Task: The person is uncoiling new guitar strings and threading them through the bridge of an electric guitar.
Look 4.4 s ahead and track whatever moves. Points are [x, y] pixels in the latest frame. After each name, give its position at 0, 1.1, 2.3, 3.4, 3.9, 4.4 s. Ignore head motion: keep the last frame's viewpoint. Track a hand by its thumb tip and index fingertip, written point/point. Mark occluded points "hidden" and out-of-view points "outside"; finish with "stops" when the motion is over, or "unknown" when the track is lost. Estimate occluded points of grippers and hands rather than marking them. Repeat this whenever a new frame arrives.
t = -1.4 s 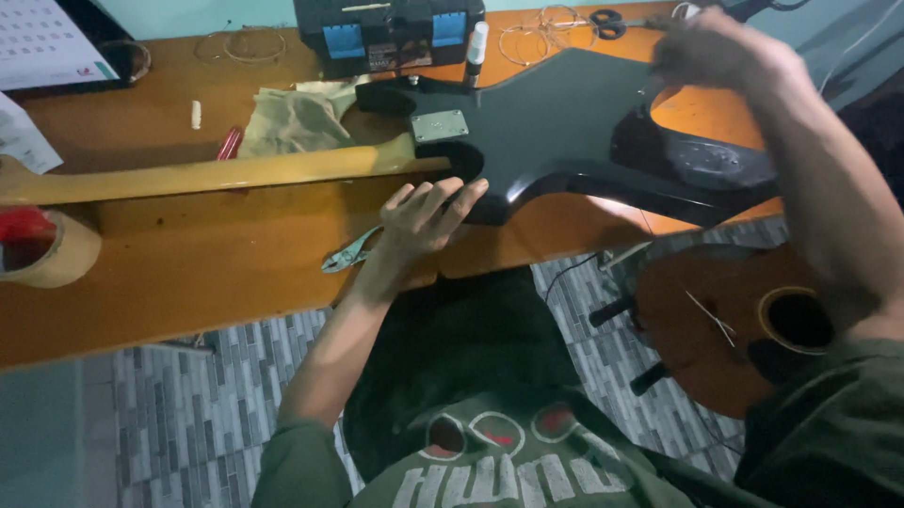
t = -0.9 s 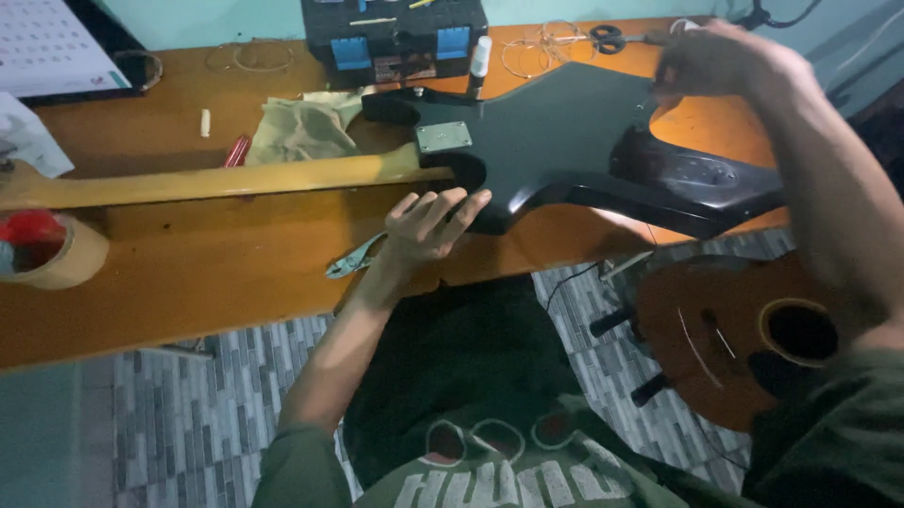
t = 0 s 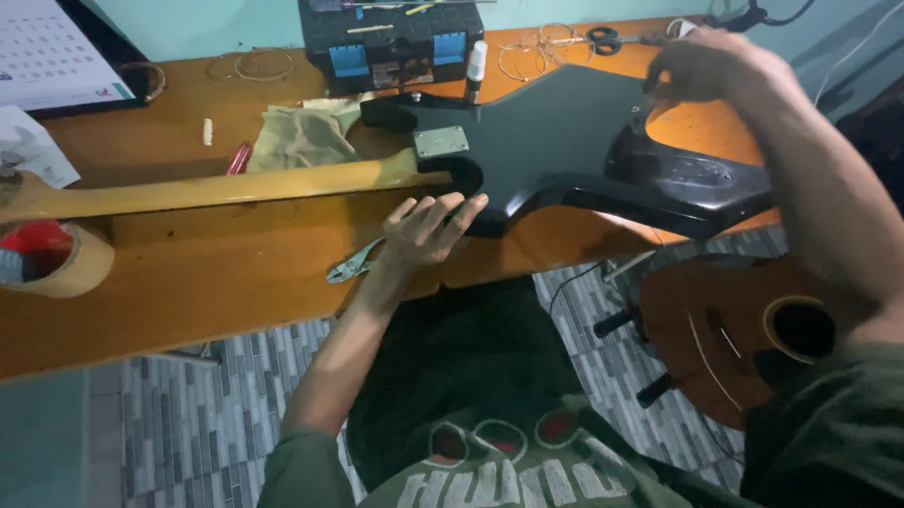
left hand: [470, 205]/[482, 194] [470, 206]/[482, 194] [474, 209]/[482, 196] [475, 211]/[484, 195] [469, 208]/[482, 199] [472, 225]/[494, 212]
right hand: [650, 93]/[650, 86] [645, 87]/[650, 88] [654, 98]/[651, 72] [640, 83]/[642, 79] [644, 133]/[626, 79] [682, 122]/[684, 92]

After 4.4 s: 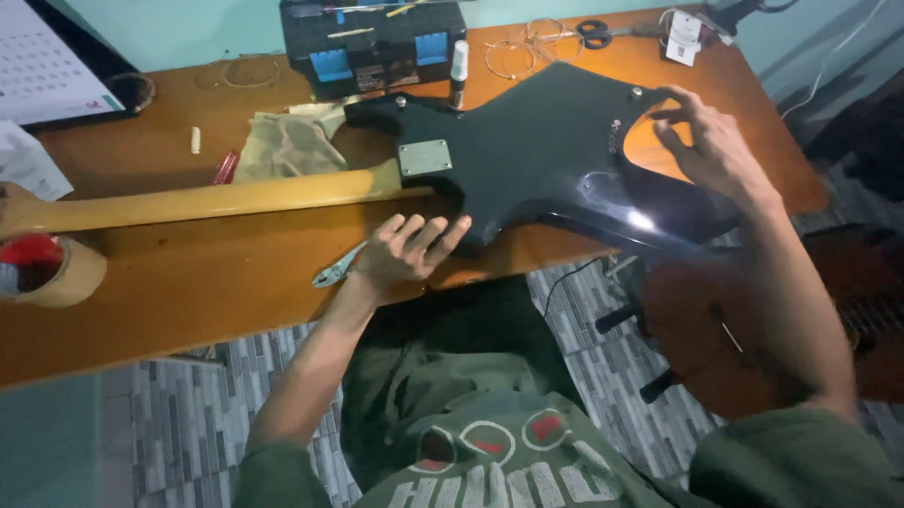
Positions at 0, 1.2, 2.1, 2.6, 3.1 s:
black electric guitar: [494, 162] [493, 159] [469, 149] [476, 147] [488, 165]
left hand: [448, 232]/[468, 220] [439, 233]/[468, 218] [449, 265]/[464, 210] [456, 266]/[468, 223] [466, 284]/[477, 234]
right hand: [661, 122]/[664, 91] [698, 164]/[684, 178] [638, 133]/[640, 144] [633, 72]/[633, 56] [561, 47]/[560, 36]

